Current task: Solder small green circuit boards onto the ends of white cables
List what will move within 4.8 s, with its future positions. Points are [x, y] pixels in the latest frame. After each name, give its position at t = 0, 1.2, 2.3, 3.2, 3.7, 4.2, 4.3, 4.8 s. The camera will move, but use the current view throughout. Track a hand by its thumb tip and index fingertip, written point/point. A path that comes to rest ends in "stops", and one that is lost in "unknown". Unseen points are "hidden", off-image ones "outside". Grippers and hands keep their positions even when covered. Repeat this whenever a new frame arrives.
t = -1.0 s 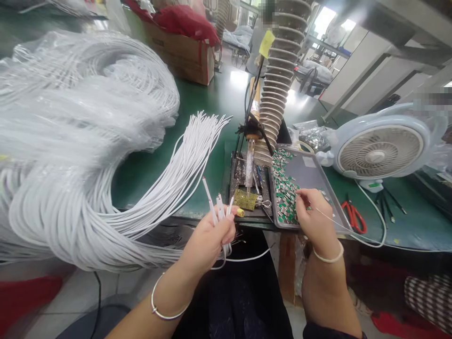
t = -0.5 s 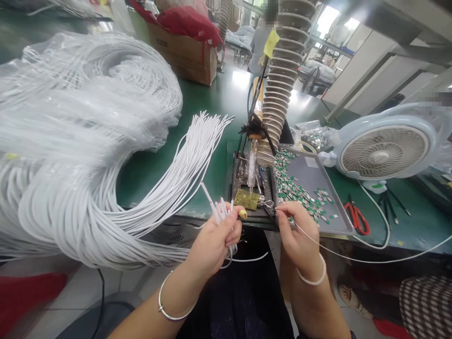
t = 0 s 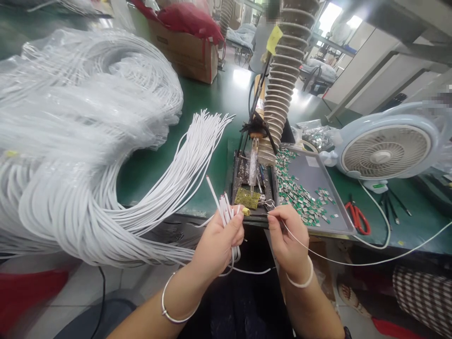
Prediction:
handful of white cables: [226, 211] [227, 218] [227, 208] [229, 201] [228, 201] [231, 208] stops
small green circuit board: hidden [254, 212] [253, 203] [255, 197] [255, 198] [256, 206] [255, 208] [254, 210]
long thin solder wire: [357, 265] [354, 254] [355, 253] [357, 242] [356, 242] [358, 241] [357, 230] [356, 243]
left hand: [248, 211]/[244, 211] [249, 216]/[245, 230] [252, 208]/[243, 218] [251, 201]/[244, 212] [251, 202]/[244, 213] [248, 210]/[244, 221] [249, 211]/[247, 219] [251, 213]/[250, 222]
right hand: [272, 218]/[267, 219] [259, 218]/[255, 215] [265, 218]/[256, 211] [263, 213]/[255, 204] [262, 214]/[254, 205] [266, 213]/[256, 205] [263, 212]/[253, 207] [260, 215]/[251, 209]

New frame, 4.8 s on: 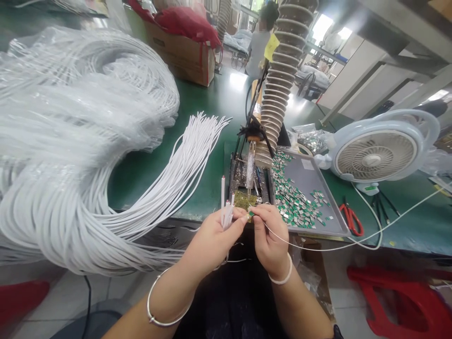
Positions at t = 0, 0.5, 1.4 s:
handful of white cables: [227, 215] [223, 207] [223, 201]
small green circuit board: [251, 213] [246, 204] [247, 196]
long thin solder wire: [350, 245] [344, 231] [346, 228]
left hand: [248, 216]/[247, 225] [244, 209]/[240, 217] [245, 201]/[242, 209]

